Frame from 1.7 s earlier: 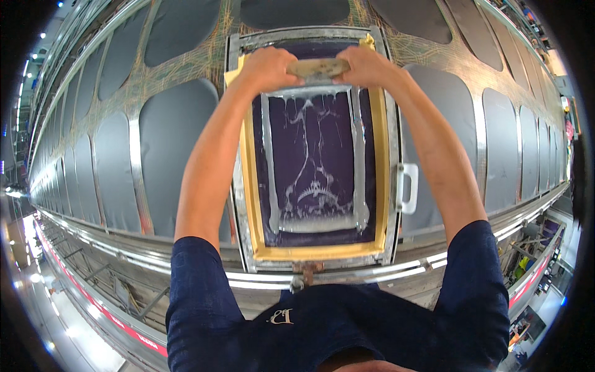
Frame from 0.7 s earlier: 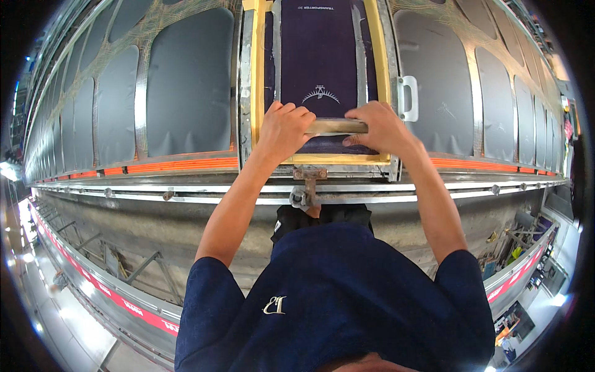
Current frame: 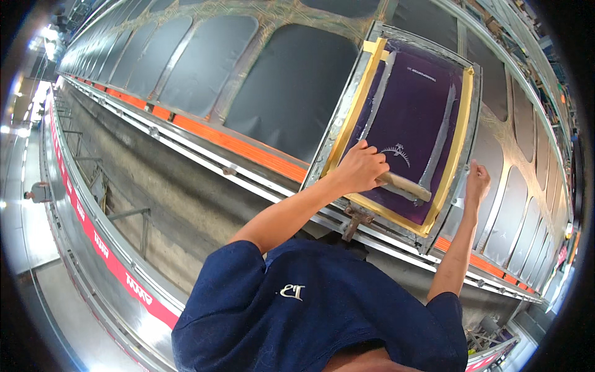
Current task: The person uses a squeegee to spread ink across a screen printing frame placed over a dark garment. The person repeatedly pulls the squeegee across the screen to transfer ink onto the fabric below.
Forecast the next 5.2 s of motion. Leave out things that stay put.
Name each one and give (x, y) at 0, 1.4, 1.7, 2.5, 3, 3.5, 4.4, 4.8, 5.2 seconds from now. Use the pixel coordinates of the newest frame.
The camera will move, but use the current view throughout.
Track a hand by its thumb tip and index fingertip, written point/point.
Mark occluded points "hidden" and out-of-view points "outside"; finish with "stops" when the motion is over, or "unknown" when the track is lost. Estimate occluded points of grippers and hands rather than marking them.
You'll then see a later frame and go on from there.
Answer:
wooden-handled squeegee: (395, 182) (276, 119) (239, 94) (265, 55) (284, 27) (319, 46) (290, 110) (294, 97) (335, 25)
screen printing frame with yellow tape: (404, 130) (301, 85) stops
left hand: (375, 183)/(376, 173) (258, 115)/(262, 110) (239, 109)/(230, 107) (268, 71)/(262, 69) (283, 41)/(276, 37) (304, 43)/(309, 39) (271, 107)/(276, 98) (275, 93)/(276, 87) (320, 27)/(318, 20)
right hand: (468, 160)/(467, 168) (366, 113)/(374, 119) (366, 112)/(374, 117) (364, 114)/(372, 119) (362, 117)/(367, 124) (366, 60)/(376, 61) (310, 120)/(311, 110) (310, 105)/(316, 103) (345, 38)/(352, 33)

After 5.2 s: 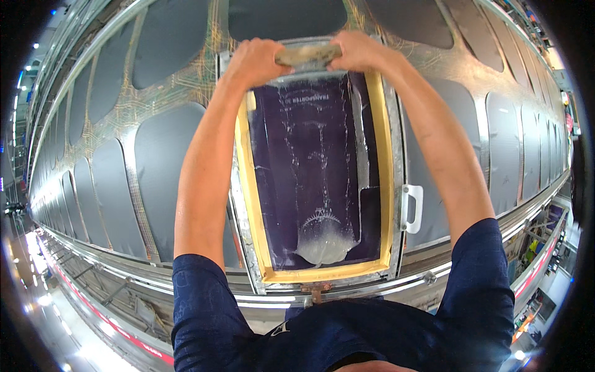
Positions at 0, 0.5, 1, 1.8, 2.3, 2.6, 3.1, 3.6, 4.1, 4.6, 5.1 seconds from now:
wooden-handled squeegee: (308, 56) (326, 167) (325, 234) (325, 171) (307, 58) (322, 127) (332, 243) (292, 243) (204, 272) (177, 182) (173, 89)
screen printing frame with yellow tape: (311, 166) (311, 166) (311, 166) (311, 166) (311, 166) (311, 166) (315, 170) (282, 167) (185, 187) (193, 184) (193, 184)
left hand: (291, 71)/(281, 60) (308, 182)/(300, 173) (272, 241)/(278, 236) (303, 184)/(293, 176) (295, 71)/(286, 56) (308, 142)/(296, 134) (316, 250)/(313, 236) (273, 251)/(269, 242) (192, 274)/(189, 270) (164, 187)/(163, 178) (169, 107)/(166, 97)
right hand: (332, 69)/(334, 56) (348, 175)/(353, 164) (352, 237)/(354, 228) (349, 179)/(351, 167) (336, 68)/(339, 58) (346, 141)/(351, 128) (414, 169)/(422, 160) (386, 161)/(389, 162) (259, 176)/(269, 179) (255, 178)/(266, 169) (185, 98)/(195, 80)

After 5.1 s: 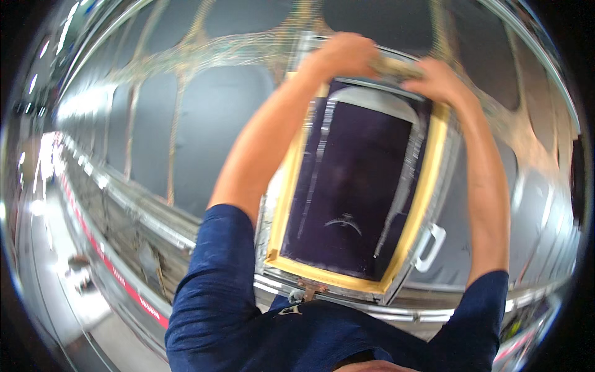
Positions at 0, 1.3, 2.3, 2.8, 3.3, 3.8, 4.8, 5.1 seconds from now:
wooden-handled squeegee: (390, 67) (388, 201) (374, 210) (355, 255) (272, 233) (217, 232) (252, 47) (237, 121)
screen printing frame with yellow tape: (353, 175) (353, 175) (353, 175) (369, 173) (288, 153) (237, 144) stops
left hand: (377, 81)/(369, 66) (366, 203)/(364, 193) (355, 214)/(355, 205) (332, 253)/(342, 245) (253, 233)/(257, 225) (203, 228)/(205, 223) (237, 59)/(235, 47) (221, 130)/(216, 120)
right hand: (408, 89)/(418, 76) (397, 212)/(408, 204) (383, 222)/(395, 212) (455, 203)/(458, 200) (387, 185)/(390, 186) (316, 162)/(325, 165) (263, 61)/(278, 51) (251, 135)/(257, 125)

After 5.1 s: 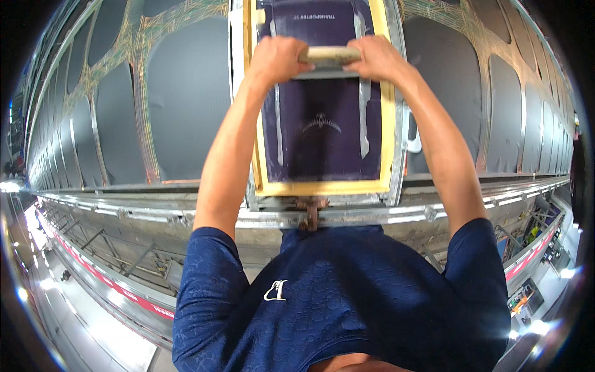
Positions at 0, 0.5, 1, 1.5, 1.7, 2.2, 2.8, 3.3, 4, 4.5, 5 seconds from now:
wooden-handled squeegee: (329, 56) (336, 115) outside (333, 60) (335, 144) (329, 161) (200, 174) (196, 138) (192, 10) (202, 149) (190, 42)
screen printing frame with yellow tape: (320, 88) (320, 88) (320, 88) (320, 88) (320, 88) (319, 86) (198, 96) (202, 97) stops
left hand: (310, 68)/(297, 59) (310, 121)/(304, 112) outside (313, 71)/(302, 61) (314, 149)/(309, 142) (305, 165)/(308, 158) (185, 183)/(185, 173) (179, 141)/(182, 133) (183, 24)/(178, 15) (189, 153)/(184, 147) (178, 58)/(172, 50)
right hand: (347, 69)/(351, 58) (353, 122)/(356, 112) outside (350, 72)/(353, 62) (352, 148)/(356, 136) (417, 90)/(418, 95) (281, 84)/(290, 89) (286, 94)/(296, 98) (202, 16)/(211, 6) (220, 150)/(216, 142) (203, 49)/(208, 38)

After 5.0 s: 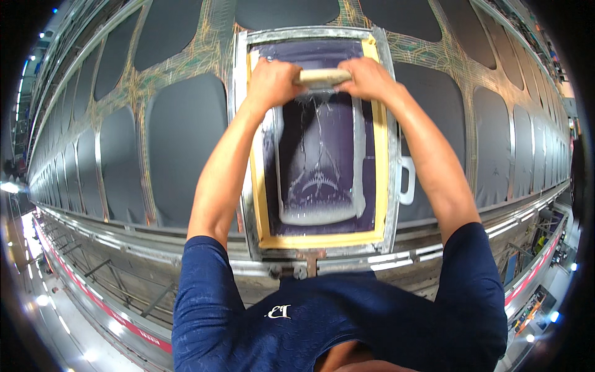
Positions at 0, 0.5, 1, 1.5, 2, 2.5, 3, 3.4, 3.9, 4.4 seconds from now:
wooden-handled squeegee: (322, 77) (319, 59) (330, 210) (323, 218) (202, 234) (195, 192) (187, 71) (190, 90) (199, 197) (196, 54)
screen printing frame with yellow tape: (316, 144) (316, 144) (316, 144) (319, 146) (198, 145) (201, 148) stops
left hand: (304, 91)/(295, 79) (308, 72)/(298, 58) (313, 217)/(308, 208) (303, 224)/(302, 216) (192, 243)/(189, 232) (181, 195)/(180, 189) (178, 85)/(177, 75) (180, 107)/(178, 95) (186, 200)/(182, 194) (184, 71)/(182, 60)
right hand: (338, 90)/(342, 79) (336, 73)/(338, 61) (347, 210)/(350, 193) (414, 140)/(415, 145) (270, 148)/(276, 149) (269, 152)/(277, 151) (194, 77)/(202, 60) (202, 100)/(211, 90) (216, 200)/(217, 194) (210, 63)/(218, 53)

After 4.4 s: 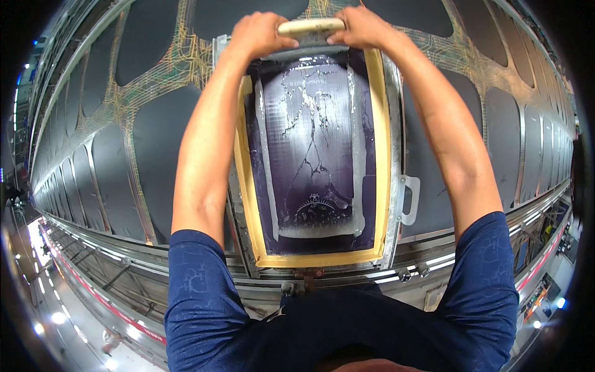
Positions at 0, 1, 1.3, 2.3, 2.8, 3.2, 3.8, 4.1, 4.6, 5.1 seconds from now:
wooden-handled squeegee: (311, 28) (322, 228) (324, 235) (305, 248) (207, 247) (216, 258) (181, 99) (182, 66) (207, 202) (186, 112)
screen printing frame with yellow tape: (311, 156) (308, 156) (312, 149) (307, 157) (201, 157) (204, 165) (211, 164) stops
left hand: (296, 47)/(285, 31) (308, 235)/(304, 226) (304, 238)/(303, 234) (277, 251)/(281, 242) (194, 255)/(193, 248) (200, 261)/(201, 253) (168, 112)/(165, 102) (173, 85)/(170, 72) (194, 207)/(191, 199) (174, 132)/(169, 118)
right hand: (333, 45)/(339, 33) (405, 162)/(414, 153) (413, 153)/(416, 154) (425, 169)/(425, 170) (283, 167)/(292, 164) (285, 166)/(294, 160) (189, 108)/(197, 71) (195, 77)/(206, 61) (223, 207)/(225, 197) (207, 123)/(212, 109)

